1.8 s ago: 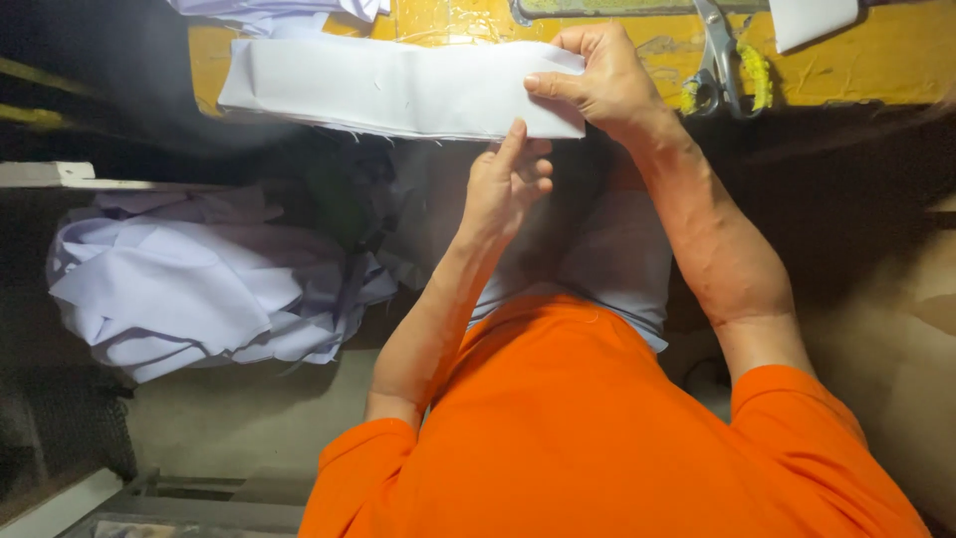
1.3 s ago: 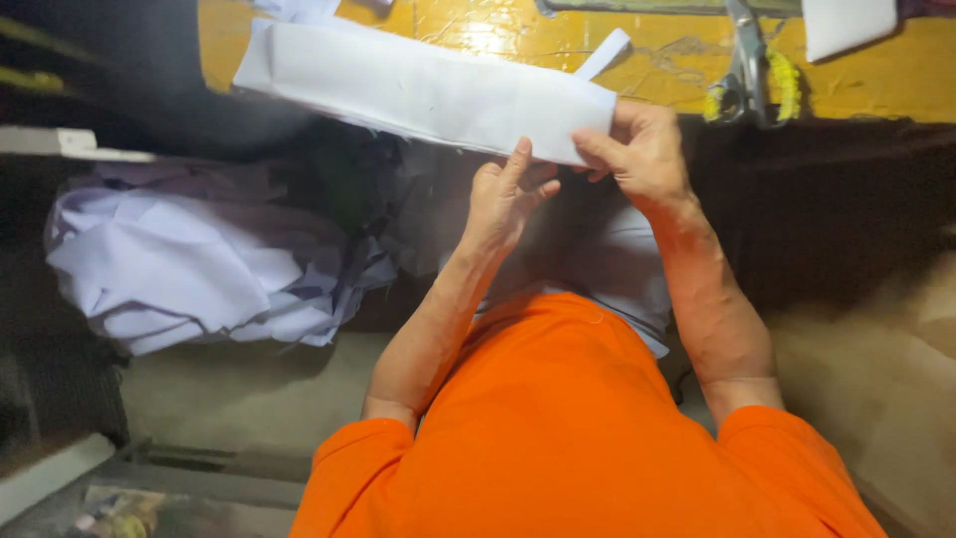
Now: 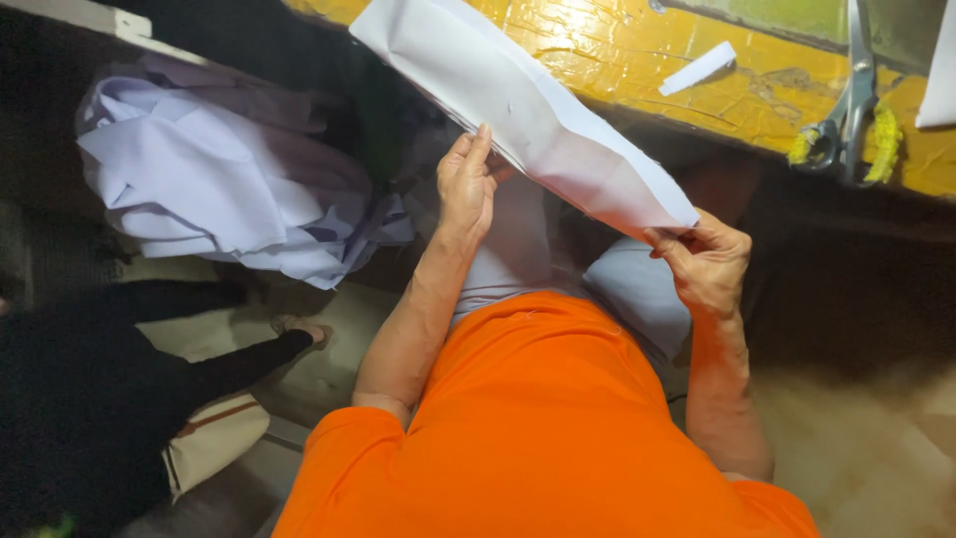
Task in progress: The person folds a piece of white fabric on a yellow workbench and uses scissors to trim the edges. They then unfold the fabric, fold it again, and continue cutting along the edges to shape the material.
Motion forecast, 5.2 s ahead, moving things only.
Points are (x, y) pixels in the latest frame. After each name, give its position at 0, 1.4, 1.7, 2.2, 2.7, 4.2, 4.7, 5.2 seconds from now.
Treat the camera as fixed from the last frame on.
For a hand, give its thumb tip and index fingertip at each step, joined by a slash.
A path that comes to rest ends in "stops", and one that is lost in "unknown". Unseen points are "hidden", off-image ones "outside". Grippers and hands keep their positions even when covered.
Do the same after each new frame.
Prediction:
long white folded fabric piece: (523, 112) (629, 113) (555, 100) (468, 114) (409, 151) (496, 115) (505, 123) (522, 138)
left hand: (486, 124)/(492, 141) (536, 195)/(541, 180) (474, 179)/(466, 157) (416, 195)/(409, 174) (400, 190)/(395, 160) (443, 117)/(448, 82) (458, 101)/(467, 79) (514, 103)/(509, 101)
right hand: (645, 228)/(656, 224) (604, 171)/(668, 111) (550, 132)/(608, 117) (444, 157)/(484, 123) (604, 166)/(538, 116) (535, 73)/(533, 97) (547, 83)/(540, 106) (518, 95)/(523, 106)

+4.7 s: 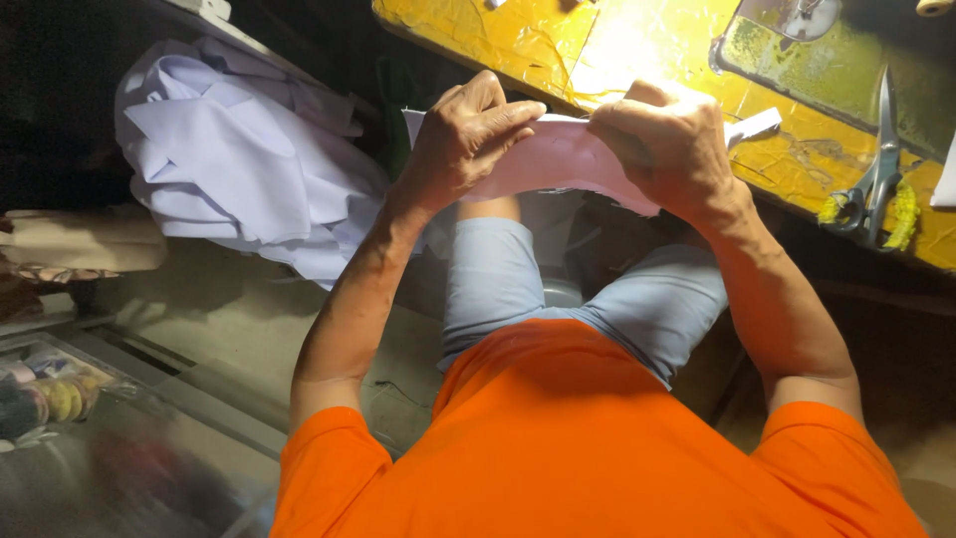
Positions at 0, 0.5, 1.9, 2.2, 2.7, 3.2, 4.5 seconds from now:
long white folded fabric piece: (568, 152) (578, 168) (593, 172) (597, 180) (626, 184) (640, 199) (594, 95)
left hand: (529, 126)/(542, 108) (580, 136)/(573, 134) (561, 143)/(547, 155) (590, 156)/(576, 161) (624, 157)/(610, 159) (640, 156)/(638, 159) (497, 44)/(498, 55)
right hand: (611, 123)/(601, 142) (581, 130)/(581, 140) (615, 153)/(623, 152) (608, 160)/(615, 160) (637, 146)/(644, 147) (648, 132)/(695, 137) (678, 163)/(674, 144)

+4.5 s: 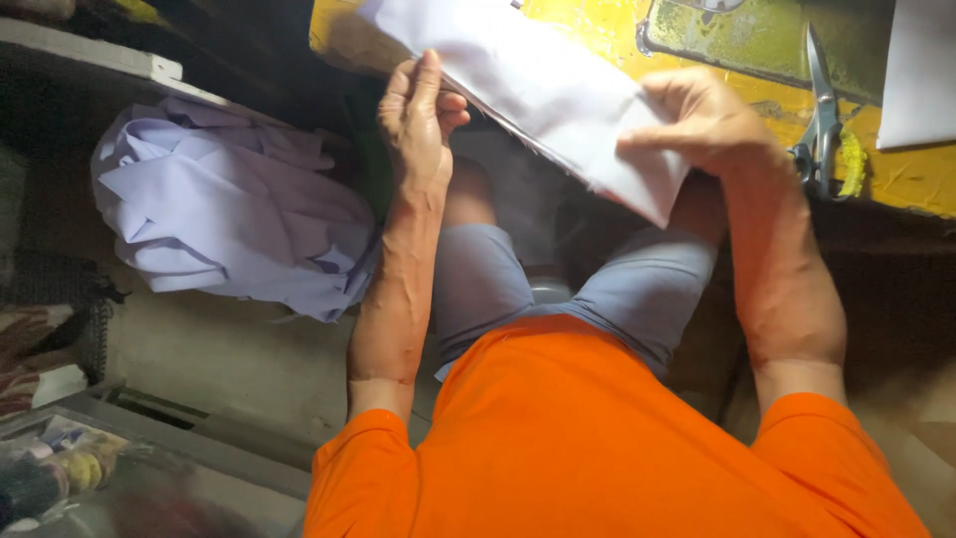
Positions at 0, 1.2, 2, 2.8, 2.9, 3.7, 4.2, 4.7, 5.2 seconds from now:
long white folded fabric piece: (530, 90) (492, 51) (503, 43) (517, 45) (525, 45) (577, 50) (594, 51) stops
left hand: (431, 57)/(434, 67) (546, 109)/(549, 95) (556, 97)/(552, 93) (587, 65)/(569, 82) (586, 65)/(576, 86) (577, 94)/(582, 72) (591, 97)/(599, 75) (591, 98)/(599, 77) (555, 49)/(568, 59)
right hand: (620, 142)/(615, 124) (581, 106)/(592, 108) (606, 89)/(615, 104) (622, 77)/(631, 89) (594, 88)/(617, 86) (659, 75)/(661, 96) (646, 81)/(666, 102) (596, 95)/(639, 97) (679, 64)/(671, 87)

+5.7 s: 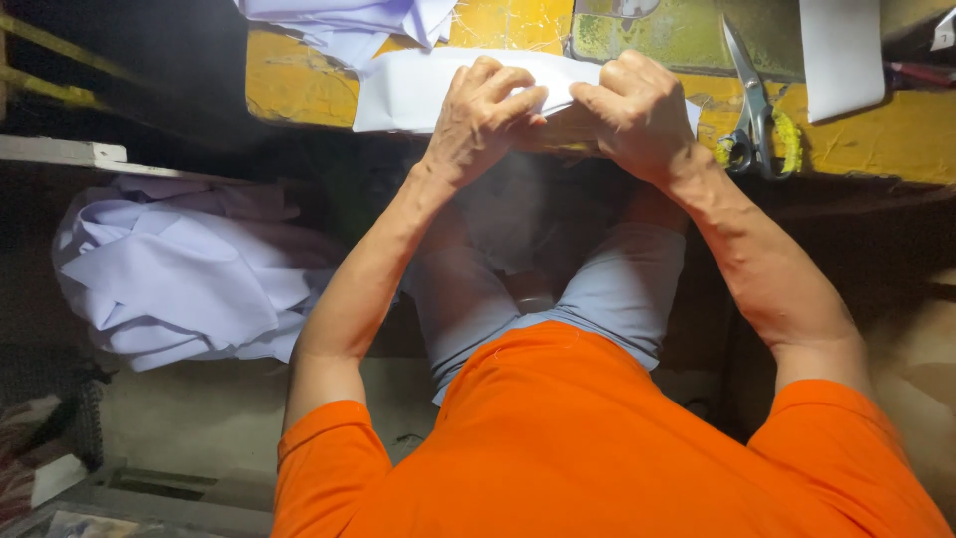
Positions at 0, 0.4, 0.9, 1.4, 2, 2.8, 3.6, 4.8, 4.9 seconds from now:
long white folded fabric piece: (530, 81) (536, 77) (551, 67) (525, 90) (460, 83) (456, 75) (433, 82) stops
left hand: (550, 113)/(541, 97) (525, 86)/(543, 90) (534, 124)/(550, 108) (513, 140)/(516, 140) (484, 121)/(452, 119) (464, 98)/(470, 118) (452, 122)/(454, 136) (520, 136)/(483, 113) (528, 116)/(490, 125)
right hand: (579, 86)/(579, 92) (592, 87)/(585, 93) (589, 105)/(585, 103) (568, 139)/(562, 129) (524, 160)/(500, 131) (522, 112)/(523, 118) (520, 112)/(516, 117) (558, 133)/(547, 125) (564, 144)/(549, 133)

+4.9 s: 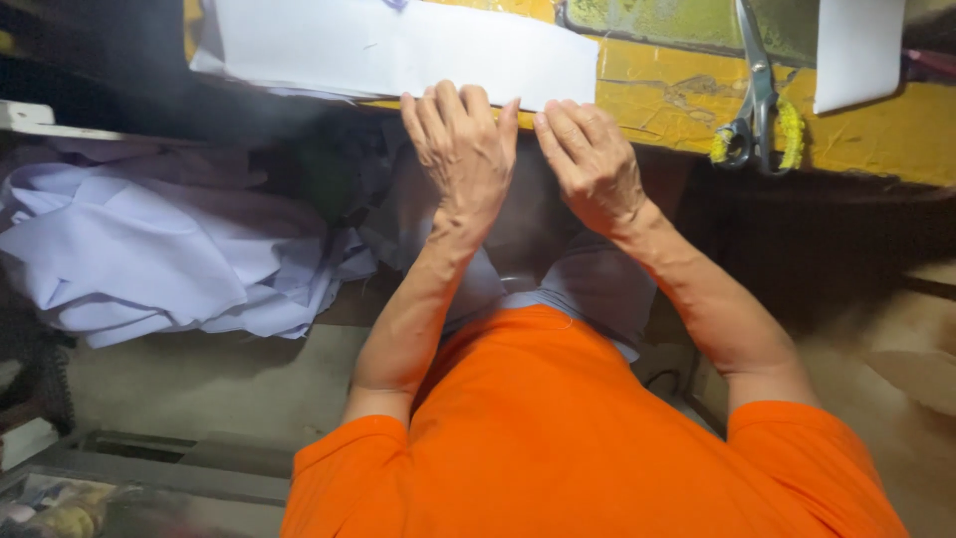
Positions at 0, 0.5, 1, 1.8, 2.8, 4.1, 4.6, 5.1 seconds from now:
scissors with yellow-wrapped handles: (759, 93) (759, 93) (758, 86) (710, 149) (658, 138) stops
left hand: (516, 96)/(472, 104) (520, 91)/(457, 51) (534, 91)/(463, 49) (533, 102)/(468, 57) stops
right hand: (553, 132)/(538, 119) (569, 156)/(550, 136) (740, 131)/(764, 99) (753, 162)/(709, 133) (695, 147)/(653, 117) (694, 143)/(656, 117) stops

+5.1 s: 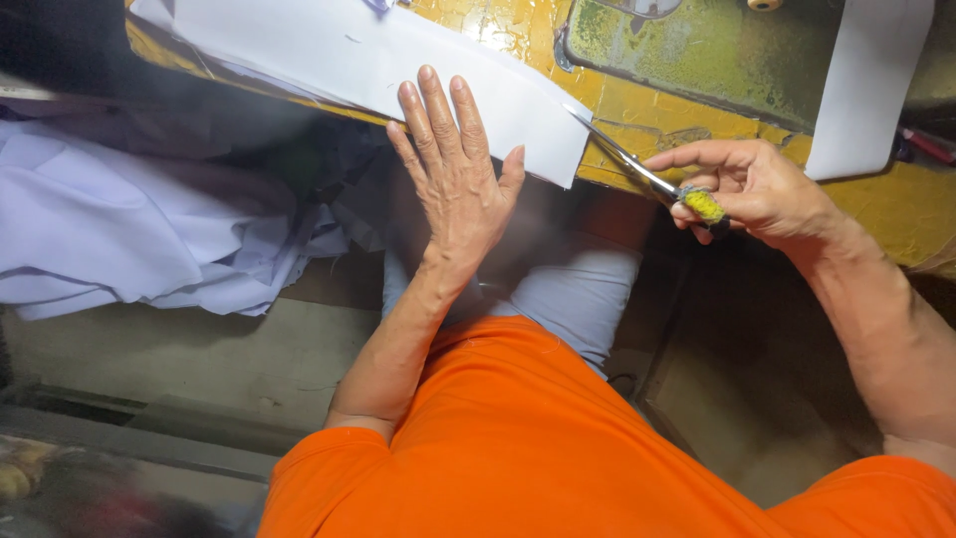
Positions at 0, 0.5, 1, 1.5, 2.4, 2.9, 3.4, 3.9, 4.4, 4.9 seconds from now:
long white folded fabric piece: (366, 66) (364, 67) (362, 66) (364, 66) (365, 65) (383, 76) (387, 81) (395, 86) (388, 88) (385, 85)
scissors with yellow-wrapped handles: (651, 179) (637, 170) (626, 156) (617, 145) (599, 116) (613, 132) (600, 129) (598, 130) (722, 103) (707, 126)
left hand: (520, 140)/(456, 82) (520, 138)/(457, 81) (520, 139)/(456, 82) (521, 139)/(456, 81) (521, 137)/(453, 80) (538, 160)/(478, 103) (514, 153)/(483, 102) (522, 159)/(491, 110) (437, 149)/(464, 124) (414, 145)/(416, 127)
right hand: (681, 205)/(650, 166) (672, 199)/(635, 157) (656, 189)/(626, 149) (649, 175)/(616, 137) (662, 139)/(598, 112) (654, 155)/(615, 129) (647, 145)/(594, 124) (640, 149)/(601, 126) (757, 153)/(750, 112) (457, 148)/(459, 144)

